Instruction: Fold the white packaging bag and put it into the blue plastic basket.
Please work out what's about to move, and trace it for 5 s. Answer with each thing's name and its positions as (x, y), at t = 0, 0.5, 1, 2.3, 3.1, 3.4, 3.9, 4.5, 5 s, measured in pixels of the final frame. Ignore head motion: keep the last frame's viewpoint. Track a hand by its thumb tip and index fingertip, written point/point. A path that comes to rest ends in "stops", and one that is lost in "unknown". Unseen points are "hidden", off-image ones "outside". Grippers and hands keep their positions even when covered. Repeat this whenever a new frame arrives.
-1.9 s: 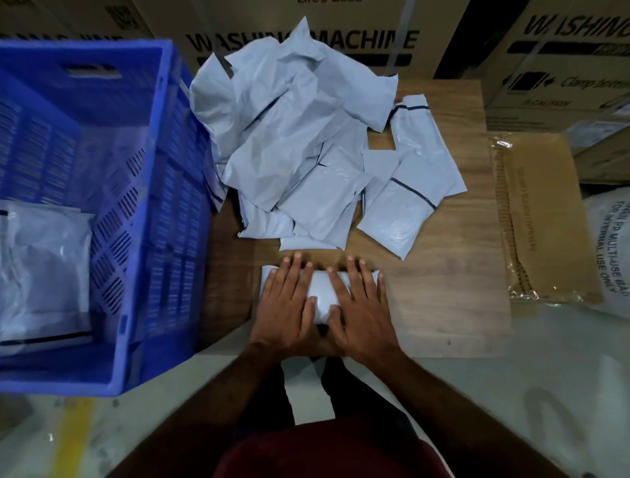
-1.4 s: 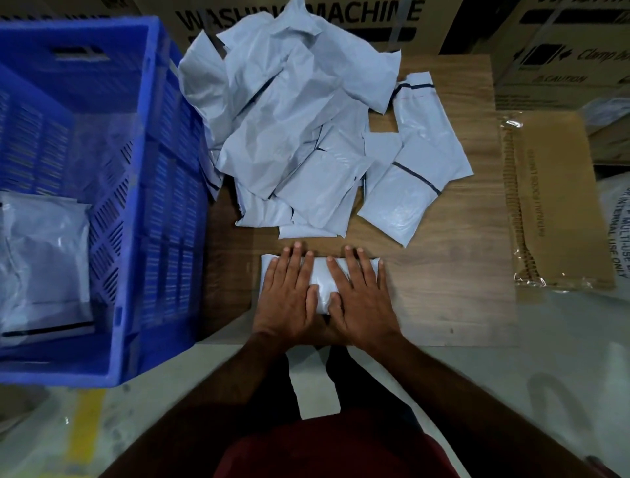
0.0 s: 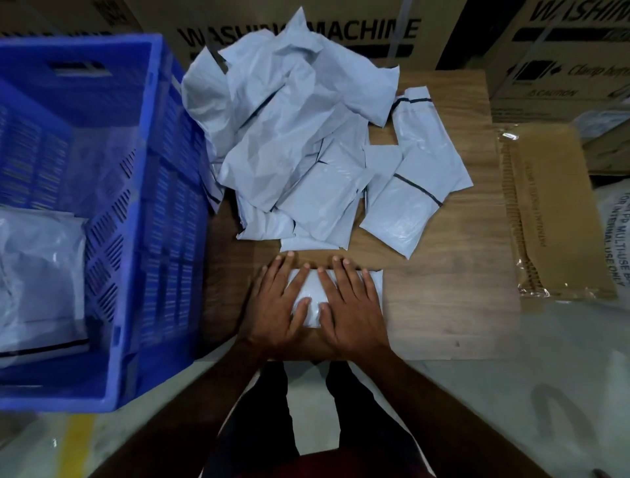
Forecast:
white packaging bag with black stripe: (320, 298) (322, 298) (323, 299) (332, 295) (323, 294) (316, 254) (206, 159) (36, 234) (38, 278)
left hand: (304, 297)/(303, 265) (313, 331)/(311, 281) (306, 307)/(318, 272) (329, 296)/(323, 264) (289, 313)/(281, 271) (260, 278)/(255, 228) (119, 215)/(102, 162) outside outside
right hand: (325, 303)/(326, 267) (332, 322)/(337, 275) (355, 314)/(341, 277) (353, 297)/(355, 263) (320, 321)/(292, 289) (315, 289)/(283, 247) (212, 208)/(189, 137) (1, 269)/(34, 222) outside/(44, 240)

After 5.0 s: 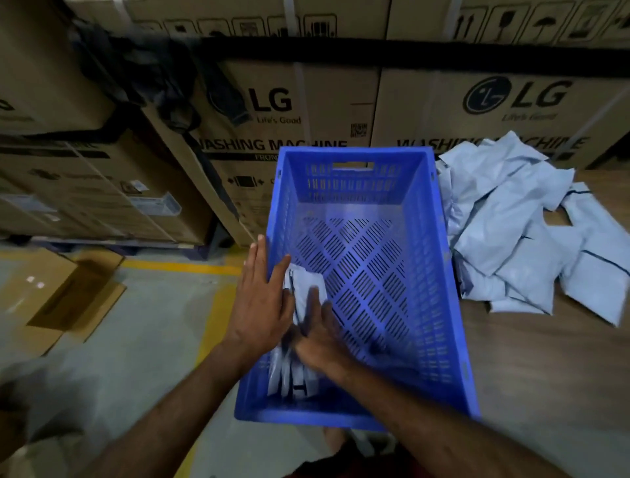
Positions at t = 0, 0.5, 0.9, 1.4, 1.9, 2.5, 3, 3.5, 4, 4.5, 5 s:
white packaging bag with black stripe: (311, 320) (302, 329) stops
white packaging bag with black stripe: (600, 271) (600, 271) (600, 271) (600, 271) (611, 259) (597, 296) (563, 361) (552, 364) (567, 365) (559, 366) (557, 363)
left hand: (286, 289)/(284, 256) (285, 284)/(286, 253) (327, 286)/(334, 251) (510, 293)/(519, 252) (573, 295)/(572, 271) (576, 300)/(580, 270) (546, 366)/(530, 341) (547, 363)/(530, 332) (576, 365)/(563, 333) (556, 364)/(544, 333) (566, 387)/(548, 340)
right hand: (286, 322)/(317, 288) (271, 325)/(303, 297) (356, 293)/(369, 253) (562, 295)/(586, 270) (584, 262)/(611, 253) (616, 338)/(609, 296) (586, 373)/(572, 338) (565, 366)/(553, 334) (605, 365)/(598, 333) (592, 371)/(585, 338) (584, 381)/(576, 342)

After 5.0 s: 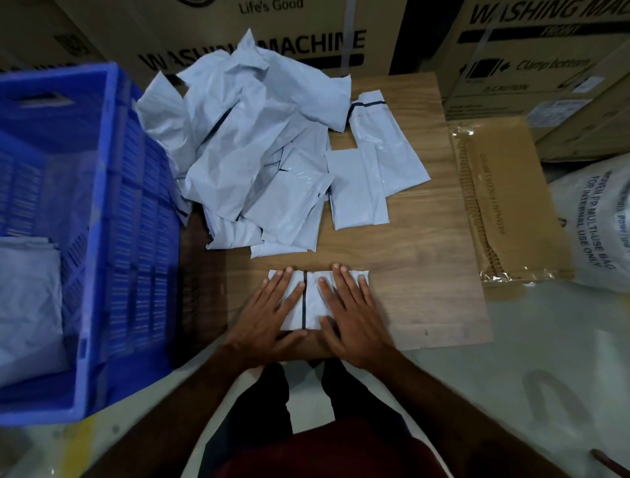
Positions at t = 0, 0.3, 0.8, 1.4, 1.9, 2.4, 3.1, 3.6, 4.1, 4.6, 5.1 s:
white packaging bag with black stripe: (317, 300) (317, 292) (308, 307) (310, 294) (315, 294) (306, 294) (310, 270) (213, 191) outside (9, 310) (18, 312)
left hand: (305, 325)/(300, 280) (296, 305)/(301, 271) (287, 294)/(280, 261) (291, 304)/(288, 271) (313, 304)/(307, 271) (274, 313)/(269, 282) (255, 292)/(252, 257) (121, 236)/(99, 184) outside outside outside
right hand: (325, 316)/(326, 278) (333, 319)/(327, 277) (346, 303)/(322, 257) (311, 307)/(306, 271) (333, 301)/(333, 266) (315, 320)/(288, 292) (317, 304)/(290, 266) (218, 242)/(189, 177) outside outside/(25, 282) outside/(23, 277)

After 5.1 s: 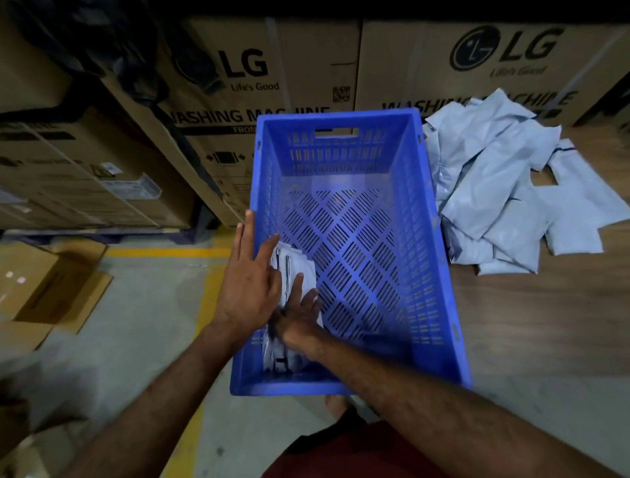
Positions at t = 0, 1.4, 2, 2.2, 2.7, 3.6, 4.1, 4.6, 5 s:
small white packaging bag: (519, 225) (517, 221) (535, 231) (535, 290) (519, 308) (521, 317) (510, 315) (529, 308) (529, 316)
left hand: (273, 266)/(274, 235) (515, 254)/(519, 214) (519, 248)/(532, 212) (534, 281)/(530, 249) (531, 313)/(516, 286) (539, 320)/(525, 291) (521, 322)/(507, 291) (541, 325)/(546, 288) (523, 294)/(498, 279)
right hand: (270, 305)/(300, 275) (525, 224)/(538, 205) (537, 242)/(546, 210) (552, 318)/(534, 277) (543, 332)/(532, 294) (558, 322)/(554, 289) (535, 326)/(525, 292) (562, 332)/(544, 294) (575, 308)/(555, 279)

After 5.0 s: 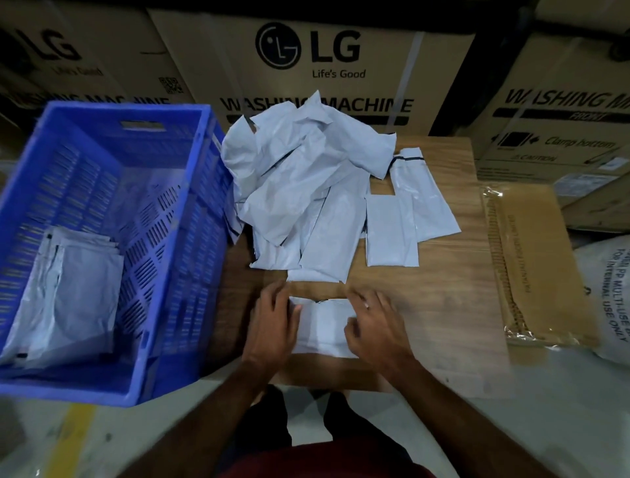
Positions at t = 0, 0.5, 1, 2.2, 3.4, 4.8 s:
small white packaging bag: (324, 326) (325, 328) (335, 328) (271, 213) (84, 296) (91, 312)
left hand: (298, 304)/(291, 287) (309, 323)/(306, 294) (326, 328)/(325, 298) (218, 244)/(202, 196) (1, 265)/(26, 235) (252, 263)/(270, 231)
right hand: (350, 322)/(348, 291) (328, 330)/(327, 297) (343, 334)/(347, 300) (269, 244)/(258, 197) (41, 290)/(105, 270) (309, 262)/(342, 239)

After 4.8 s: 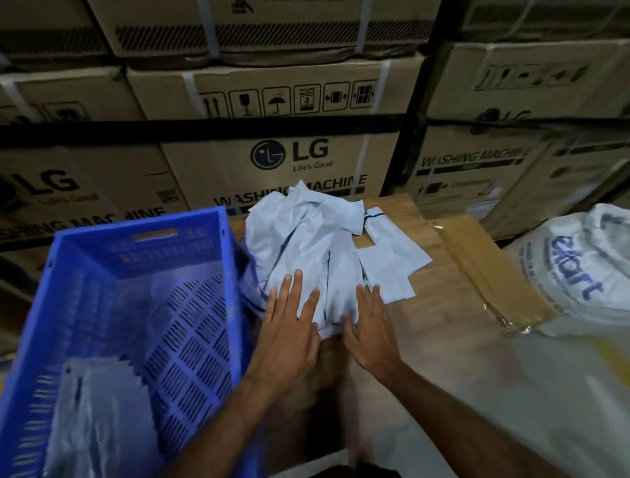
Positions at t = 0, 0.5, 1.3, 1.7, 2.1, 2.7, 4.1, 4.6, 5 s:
long white packaging bag: (344, 276) (345, 264) (375, 364) (372, 364) (369, 364) (375, 364) (375, 356) stops
left hand: (312, 325)/(315, 294) (324, 314)/(321, 285) (337, 363)/(335, 332) (358, 372)/(349, 347) (360, 373)/(348, 346) (382, 370)/(375, 342) (355, 371)/(363, 329) (356, 373)/(345, 346) (356, 373)/(343, 348)
right hand: (345, 313)/(361, 288) (328, 298)/(340, 268) (375, 387)/(351, 376) (377, 375)/(366, 342) (374, 374)/(365, 343) (396, 361)/(390, 332) (395, 358)/(378, 336) (372, 376)/(358, 346) (371, 371)/(357, 344)

